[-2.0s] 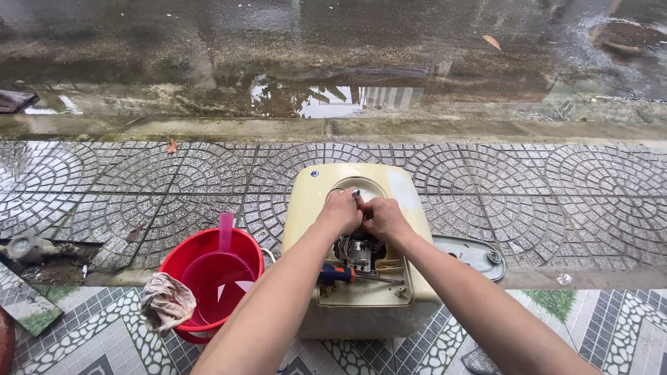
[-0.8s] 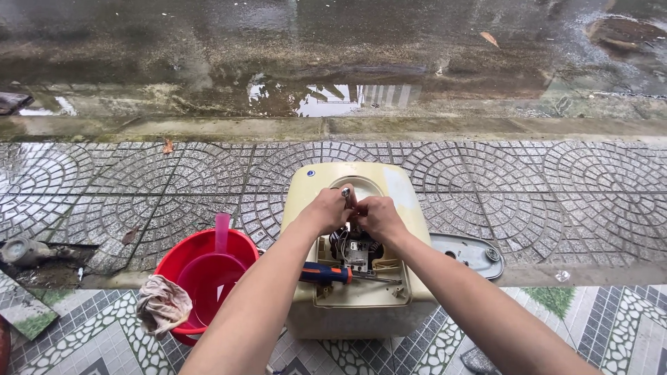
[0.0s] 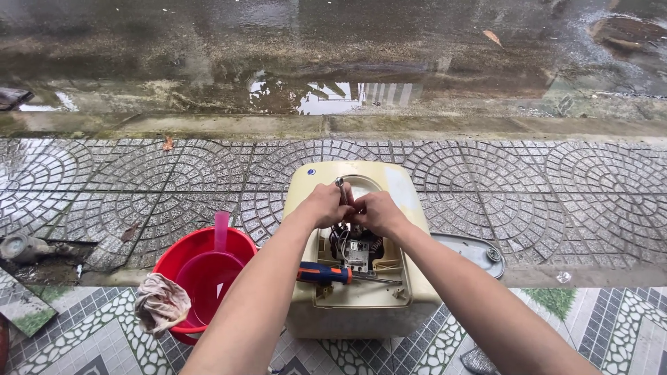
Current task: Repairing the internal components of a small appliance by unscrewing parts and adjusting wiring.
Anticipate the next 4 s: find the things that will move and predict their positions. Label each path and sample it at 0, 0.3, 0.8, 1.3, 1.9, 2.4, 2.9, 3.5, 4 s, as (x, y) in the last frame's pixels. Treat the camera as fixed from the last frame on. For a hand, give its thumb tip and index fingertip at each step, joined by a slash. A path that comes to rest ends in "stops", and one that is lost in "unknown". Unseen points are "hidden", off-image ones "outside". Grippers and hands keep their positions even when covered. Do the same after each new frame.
silver combination wrench: (343, 194) (346, 195) (357, 201) (362, 196) (348, 196) (357, 199) (359, 199) (334, 181) (334, 185)
left hand: (351, 209)/(351, 207) (352, 208)/(352, 206) (356, 210)/(356, 206) (357, 203)/(351, 203) (352, 209)/(352, 207) (353, 205)/(355, 204) (356, 207)/(352, 207) (344, 187)/(343, 188) (343, 193)/(342, 192)
right hand: (346, 218)/(348, 215) (351, 217)/(351, 215) (362, 216)/(359, 218) (360, 214)/(358, 216) (357, 215)/(357, 213) (355, 212)/(352, 211) (360, 217)/(356, 215) (353, 221)/(353, 217) (354, 221)/(353, 217)

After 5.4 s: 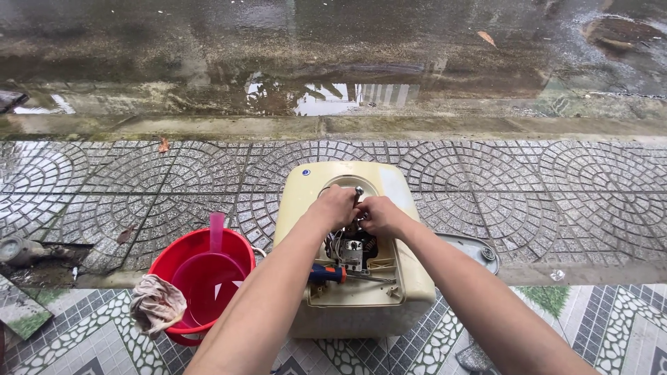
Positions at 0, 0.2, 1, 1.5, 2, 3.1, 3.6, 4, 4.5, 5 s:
silver combination wrench: (356, 198) (344, 186) (333, 188) (344, 195) (343, 198) (308, 163) (259, 188) (284, 189) (322, 188) (337, 184)
left hand: (360, 210)/(351, 206) (358, 192)/(349, 199) (343, 195)/(341, 200) (349, 208)/(349, 207) (353, 208)/(352, 209) (317, 149)/(319, 178) (266, 169)/(271, 196) (289, 181)/(291, 186) (332, 190)/(325, 187) (344, 191)/(341, 187)
right hand: (359, 222)/(355, 219) (353, 220)/(352, 216) (349, 220)/(348, 217) (349, 216)/(352, 215) (349, 217)/(350, 219) (375, 176)/(377, 193) (408, 192)/(406, 186) (404, 198)/(408, 192) (376, 219)/(374, 207) (361, 219)/(361, 214)

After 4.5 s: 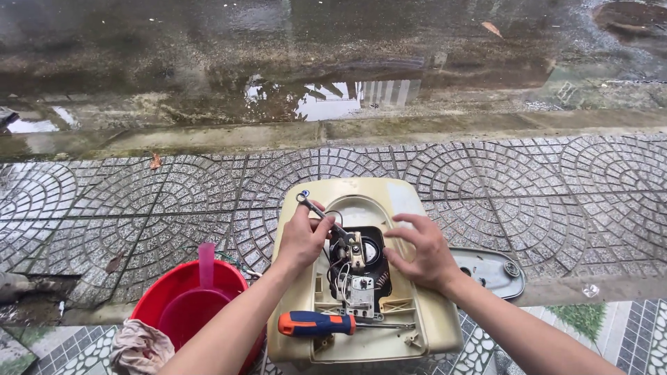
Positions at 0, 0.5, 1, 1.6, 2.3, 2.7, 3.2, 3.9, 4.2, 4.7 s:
silver combination wrench: (322, 216) (339, 209) (331, 218) (297, 240) (296, 236) (310, 234) (313, 225) (309, 224) (311, 221) (330, 221)
left hand: (333, 217)/(325, 213) (348, 217)/(344, 211) (345, 225)/(340, 223) (310, 236)/(304, 236) (309, 232)/(306, 240) (323, 233)/(320, 235) (322, 218)/(316, 221) (311, 216)/(307, 217) (320, 221)/(314, 217) (339, 227)/(335, 222)
right hand: (386, 248)/(384, 235) (369, 249)/(368, 242) (352, 252)/(354, 241) (358, 246)/(352, 236) (349, 269)/(347, 258) (357, 256)/(353, 248) (357, 254)/(356, 245) (358, 251)/(354, 241) stops

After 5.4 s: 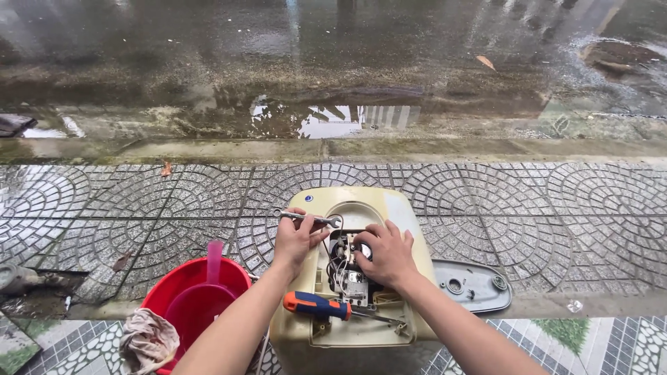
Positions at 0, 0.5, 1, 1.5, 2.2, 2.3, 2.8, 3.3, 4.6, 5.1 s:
silver combination wrench: (310, 218) (314, 222) (317, 221) (313, 217) (316, 217) (316, 217) (316, 215) (316, 217) (320, 219) (359, 222)
left hand: (311, 216)/(306, 213) (316, 219)/(312, 217) (321, 222)/(317, 217) (315, 215)/(307, 209) (320, 215)/(313, 210) (319, 215)/(313, 209) (321, 215)/(315, 210) (319, 214)/(314, 210) (327, 217)/(319, 213) (359, 229)/(355, 223)
right hand: (355, 254)/(354, 243) (353, 250)/(357, 248) (380, 231)/(369, 227) (352, 249)/(352, 245) (355, 249)/(354, 250) (355, 247)/(354, 249) (352, 244)/(355, 245) (358, 243)/(357, 241) (370, 237)/(366, 229) (356, 253)/(359, 246)

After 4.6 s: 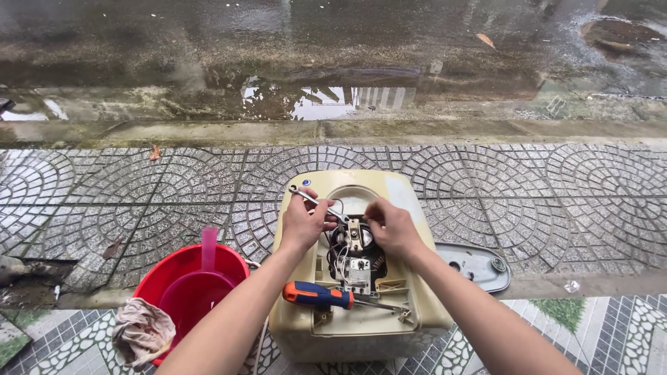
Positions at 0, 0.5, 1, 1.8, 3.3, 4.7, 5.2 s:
silver combination wrench: (318, 204) (360, 208) (365, 205) (348, 197) (374, 215) (366, 215) (375, 214)
left hand: (326, 202)/(317, 198) (360, 215)/(355, 209) (359, 218)/(358, 210) (360, 206)/(355, 201) (369, 230)/(366, 218) (364, 226)/(361, 214) (367, 234)/(365, 217)
right hand: (370, 223)/(366, 215) (356, 239)/(359, 232) (356, 236)/(357, 230) (360, 237)/(363, 224) (357, 234)/(365, 229) (355, 236)/(362, 230) (360, 232)/(367, 229)

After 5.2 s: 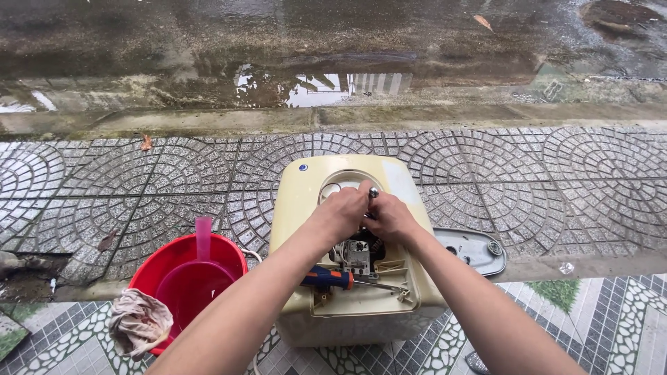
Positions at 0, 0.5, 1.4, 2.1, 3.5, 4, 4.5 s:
silver combination wrench: (371, 200) (319, 188) (320, 197) (365, 202) (327, 188) (344, 191) (361, 200)
left hand: (363, 220)/(361, 203) (335, 187)/(324, 186) (331, 195)/(322, 194) (364, 217)/(360, 206) (340, 196)/(334, 192) (352, 201)/(347, 197) (361, 208)/(355, 205)
right hand: (356, 219)/(364, 215) (360, 219)/(354, 204) (356, 216)/(352, 200) (353, 219)/(363, 214) (350, 218)/(353, 214) (363, 212)/(354, 203) (357, 212)/(363, 214)

